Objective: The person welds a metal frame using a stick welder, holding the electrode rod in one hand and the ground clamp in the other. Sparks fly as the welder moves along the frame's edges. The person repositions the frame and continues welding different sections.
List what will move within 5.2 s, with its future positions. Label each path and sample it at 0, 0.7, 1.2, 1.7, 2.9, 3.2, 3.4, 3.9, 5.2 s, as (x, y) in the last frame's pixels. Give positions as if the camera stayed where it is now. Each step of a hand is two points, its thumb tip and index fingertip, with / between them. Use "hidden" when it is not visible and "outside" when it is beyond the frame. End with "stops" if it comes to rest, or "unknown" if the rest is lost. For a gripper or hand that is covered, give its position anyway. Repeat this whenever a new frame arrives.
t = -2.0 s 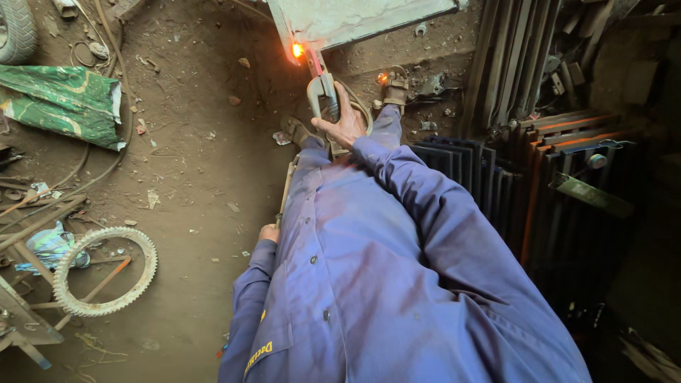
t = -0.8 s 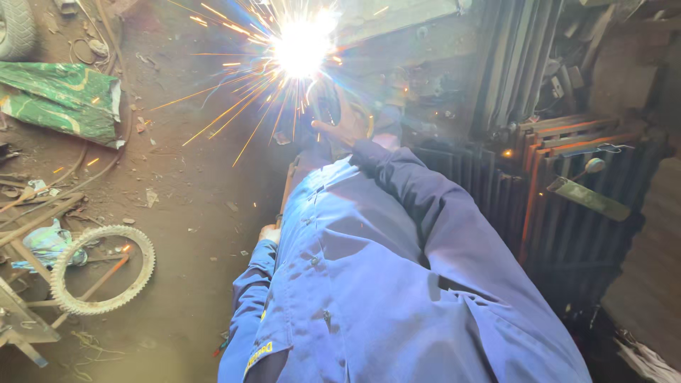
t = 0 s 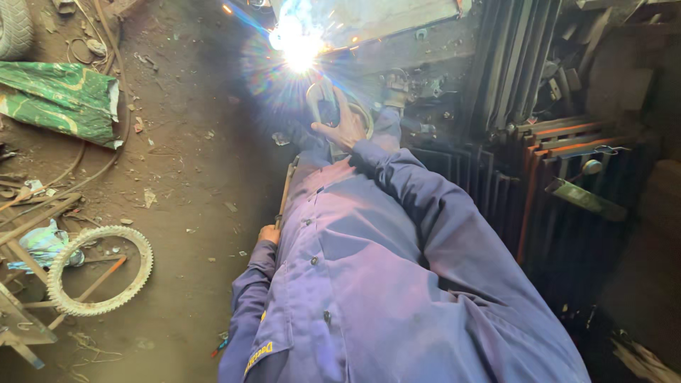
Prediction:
red-tipped welding electrode holder: (323, 98) (332, 94) (424, 88) (464, 138) (443, 125) (415, 120) (392, 125) (362, 140) (319, 152)
two-pronged metal bending bar: (286, 191) (287, 193) (287, 188) (293, 178) (280, 191) (288, 210) (271, 222) (237, 246) (132, 173)
left hand: (282, 221)/(282, 225) (284, 219)/(283, 226) (286, 211)/(283, 223) (299, 202)/(291, 209) (292, 206)/(290, 216) (298, 219)/(301, 231) (284, 228)/(289, 237) (256, 252)/(260, 260) (151, 196)/(147, 202)
right hand: (315, 128)/(337, 85) (327, 117)/(351, 85) (412, 106)/(424, 105) (442, 154)/(445, 159) (425, 144)/(430, 143) (403, 142)/(401, 134) (389, 141)/(381, 133) (352, 156)/(349, 151) (311, 168)/(317, 160)

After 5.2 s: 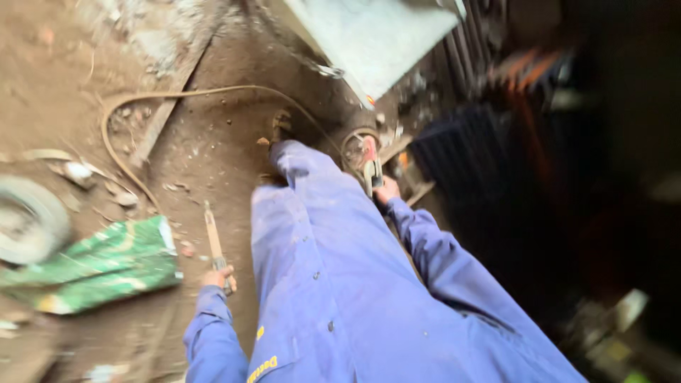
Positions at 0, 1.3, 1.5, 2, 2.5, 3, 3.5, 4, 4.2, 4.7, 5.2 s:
red-tipped welding electrode holder: (371, 166) (289, 146) (272, 139) (256, 146) (305, 105) (342, 62) outside outside outside outside outside
two-pronged metal bending bar: (215, 244) (295, 12) (298, 13) (303, 24) (334, 65) (354, 81) (406, 48) (350, 61) (351, 55) stops
left hand: (235, 259)/(233, 267) (238, 7)/outside (252, 8)/(255, 0) (255, 16)/(255, 15) (274, 73)/(290, 75) (293, 96)/(293, 95) (298, 21)/(299, 11) outside (188, 3)/(193, 8) (204, 11)/(206, 12) (205, 14)/(208, 18)
right hand: (369, 183)/(371, 175) (268, 148)/(277, 153) (249, 141)/(258, 147) (233, 143)/(239, 149) (294, 114)/(294, 111) (305, 77)/(309, 78) (345, 65)/(356, 68) (335, 97)/(348, 101) (334, 91)/(347, 96) (343, 82)/(356, 85) (346, 82)/(358, 85)

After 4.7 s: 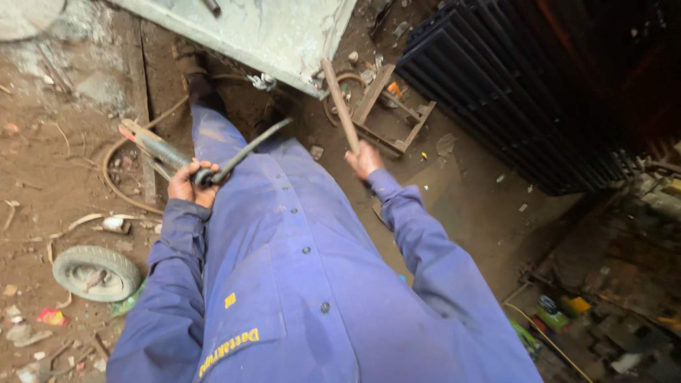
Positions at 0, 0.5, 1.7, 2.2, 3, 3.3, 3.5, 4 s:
red-tipped welding electrode holder: (160, 150) (163, 156) (166, 145) (172, 154) (173, 145) stops
two-pronged metal bending bar: (342, 107) (342, 113) (352, 68) (338, 101) (359, 62) (345, 64) (350, 71) (396, 44)
right hand: (347, 144)/(360, 136) (350, 144)/(362, 137) (358, 123)/(369, 118) (350, 138)/(365, 127) (354, 121)/(368, 111) (359, 129)/(373, 117) (354, 134)/(368, 123) (372, 94)/(388, 85)

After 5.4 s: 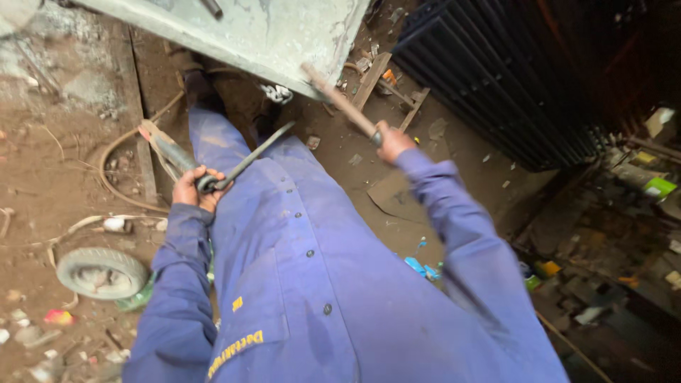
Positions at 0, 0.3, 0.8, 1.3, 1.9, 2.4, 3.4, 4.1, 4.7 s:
red-tipped welding electrode holder: (170, 152) (171, 158) (173, 161) (168, 160) (162, 149) (164, 148) (159, 141) (131, 152) (137, 135)
two-pronged metal bending bar: (344, 105) (409, 40) (382, 51) (355, 69) (335, 107) (303, 84) (301, 87) (319, 93) (359, 139)
left hand: (198, 173)/(205, 177) (199, 175)/(206, 178) (200, 174)/(206, 177) (197, 172)/(203, 175) (186, 163)/(194, 165) (187, 162)/(192, 163) (182, 155)/(190, 158) (158, 155)/(170, 159) (161, 147)/(172, 152)
right hand: (371, 148)/(373, 125) (388, 109)/(402, 81) (392, 119)/(398, 103) (383, 140)/(388, 125) (343, 154)/(344, 149) (301, 124)/(300, 127) (306, 137)/(303, 139) (309, 137)/(311, 140) (337, 172)/(335, 172)

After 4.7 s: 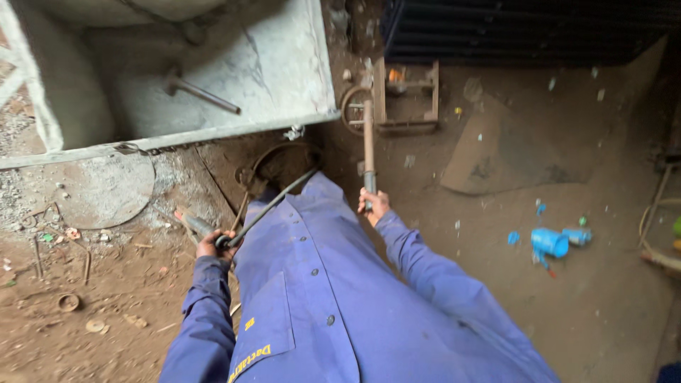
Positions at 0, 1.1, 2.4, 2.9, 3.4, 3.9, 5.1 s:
red-tipped welding electrode holder: (199, 227) (196, 276) (171, 277) (181, 262) (178, 251) (170, 238) (141, 267)
two-pronged metal bending bar: (369, 152) (344, 187) (308, 202) (313, 204) (315, 194) (321, 186) (265, 252)
left hand: (218, 228)/(226, 229) (225, 272)/(228, 272) (199, 286)/(202, 284) (203, 278)/(207, 277) (201, 271)/(200, 269) (197, 265)/(195, 263) (162, 293)/(162, 290)
right hand: (362, 191)/(362, 191) (345, 200)/(349, 203) (316, 198)/(314, 205) (318, 200)/(316, 207) (319, 193)/(317, 199) (322, 181)/(321, 189) (287, 256)/(276, 263)

